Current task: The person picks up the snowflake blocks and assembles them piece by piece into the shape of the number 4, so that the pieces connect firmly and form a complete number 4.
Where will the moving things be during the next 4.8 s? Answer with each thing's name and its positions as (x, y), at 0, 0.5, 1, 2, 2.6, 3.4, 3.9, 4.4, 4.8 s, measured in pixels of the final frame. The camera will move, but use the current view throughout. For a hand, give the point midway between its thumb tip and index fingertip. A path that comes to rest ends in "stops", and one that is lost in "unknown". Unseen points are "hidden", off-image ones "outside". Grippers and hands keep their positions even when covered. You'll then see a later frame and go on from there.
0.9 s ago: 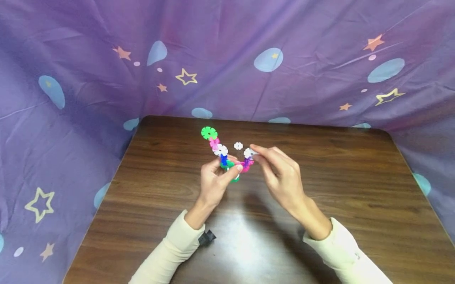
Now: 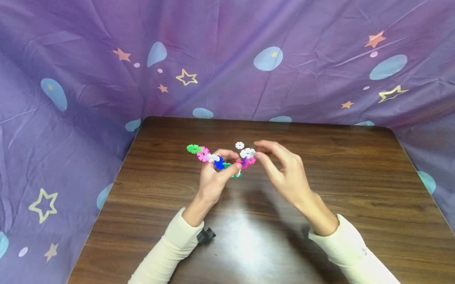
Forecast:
white snowflake block: (249, 153) (245, 151) (244, 150) (242, 148) (240, 151) (238, 154) (239, 155) (240, 156) (242, 157)
pink snowflake block: (252, 161) (252, 161) (252, 161) (254, 162) (255, 161) (259, 157) (259, 154) (260, 152) (259, 150)
right hand: (262, 150) (274, 157) (263, 161) (258, 162) (261, 160) (266, 156) (265, 152) (267, 149) (268, 147)

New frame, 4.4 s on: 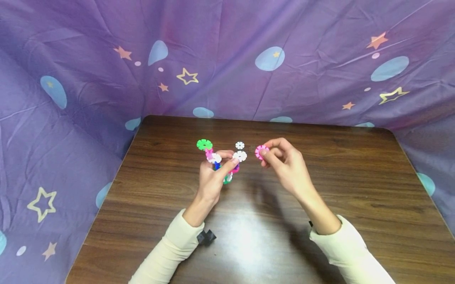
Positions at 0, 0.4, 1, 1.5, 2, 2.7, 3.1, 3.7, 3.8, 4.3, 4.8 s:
multicolored snowflake block assembly: (218, 166) (220, 166) (221, 167) (220, 166) (219, 166) (218, 164) (217, 165) (212, 164) (210, 164) (209, 164) (206, 164)
white snowflake block: (240, 156) (243, 158) (244, 158) (241, 158) (239, 157) (238, 156) (237, 156) (233, 156) (232, 156) (230, 156) (227, 157)
pink snowflake block: (262, 152) (261, 151) (252, 150) (246, 150) (243, 148) (239, 149) (240, 147) (235, 148) (233, 148) (232, 148) (229, 148)
left hand: (242, 159) (244, 160) (245, 160) (245, 158) (243, 158) (242, 157) (242, 156) (237, 156) (237, 156) (235, 155) (232, 155)
right hand: (268, 150) (269, 148) (259, 146) (254, 147) (251, 147) (249, 145) (247, 144) (269, 147) (269, 153) (268, 162) (264, 153)

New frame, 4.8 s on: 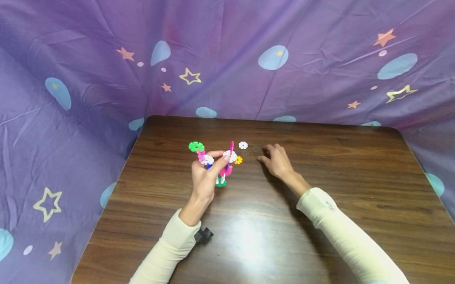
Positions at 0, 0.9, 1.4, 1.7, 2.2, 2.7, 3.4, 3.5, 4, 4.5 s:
multicolored snowflake block assembly: (209, 165) (205, 165) (208, 165) (210, 166) (213, 166) (217, 167) (220, 168) stops
white snowflake block: (230, 157) (226, 157) (229, 158) (230, 158) (233, 159) (238, 162) (243, 165) stops
pink snowflake block: (232, 149) (228, 148) (231, 149) (233, 149) (235, 150) (240, 154) (246, 158) stops
brown snowflake block: (255, 149) (258, 156) (260, 163) (260, 162) (264, 153) (264, 149) (262, 148) (261, 147) (254, 149) (252, 149)
left hand: (235, 155) (231, 156) (233, 156) (235, 157) (238, 158) (242, 161) (246, 162) stops
right hand: (267, 152) (264, 156) (267, 162) (267, 160) (270, 152) (270, 146) (267, 144) (267, 143) (262, 147) (259, 148)

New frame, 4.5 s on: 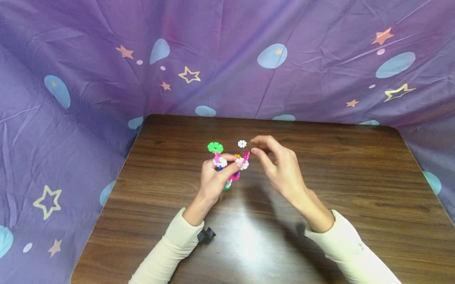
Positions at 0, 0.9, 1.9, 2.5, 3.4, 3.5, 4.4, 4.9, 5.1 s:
multicolored snowflake block assembly: (220, 166) (213, 164) (210, 164) (209, 164) (211, 164) stops
white snowflake block: (243, 164) (235, 158) (232, 157) (231, 158) (233, 159) stops
pink snowflake block: (247, 157) (236, 151) (234, 149) (232, 149) (234, 151) stops
brown snowflake block: (251, 146) (238, 142) (235, 140) (234, 140) (236, 142) (237, 142) stops
orange snowflake block: (237, 157) (237, 157) (237, 157) (237, 157) (240, 166) (242, 168) (251, 158) (255, 154) (256, 155)
left hand: (247, 161) (239, 156) (236, 155) (234, 156) (237, 157) (237, 157) stops
right hand: (258, 146) (263, 139) (255, 160) (244, 157) (247, 167) (248, 168) (257, 160) (260, 156) (260, 157)

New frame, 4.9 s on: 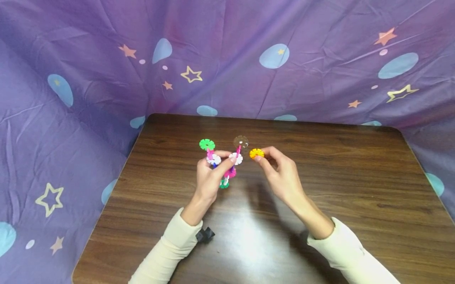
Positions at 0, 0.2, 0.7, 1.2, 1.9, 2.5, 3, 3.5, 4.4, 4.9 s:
brown snowflake block: (241, 142) (242, 142) (243, 142) (242, 141) (243, 143) (238, 139) (232, 136) (235, 137) stops
orange snowflake block: (257, 154) (257, 154) (248, 160) (246, 161) (245, 162) (244, 157) stops
right hand: (262, 156) (262, 157) (258, 162) (256, 163) (254, 163) (252, 155) (265, 153) (266, 159) (256, 152) (252, 151)

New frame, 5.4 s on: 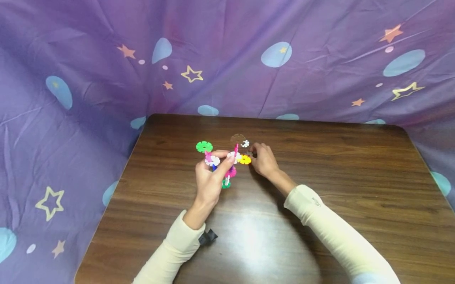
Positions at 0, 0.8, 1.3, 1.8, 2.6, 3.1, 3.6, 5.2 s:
multicolored snowflake block assembly: (214, 166) (215, 166) (215, 166) (214, 166) (216, 166) (216, 166) (217, 162) (262, 139)
white snowflake block: (235, 158) (236, 158) (236, 158) (235, 157) (236, 158) (237, 158) (240, 156) (275, 149)
pink snowflake block: (237, 149) (237, 150) (237, 150) (237, 149) (239, 149) (239, 150) (243, 149) (287, 151)
orange snowflake block: (245, 160) (245, 161) (246, 161) (245, 159) (247, 160) (247, 161) (247, 162) (271, 160)
dark brown snowflake block: (250, 154) (254, 166) (259, 164) (266, 158) (262, 162) (257, 162) (256, 166) hidden
left hand: (239, 156) (240, 157) (240, 157) (240, 156) (241, 156) (242, 157) (244, 155) (210, 118)
right hand: (257, 155) (261, 165) (264, 162) (269, 157) (267, 160) (263, 160) (261, 166) (267, 167)

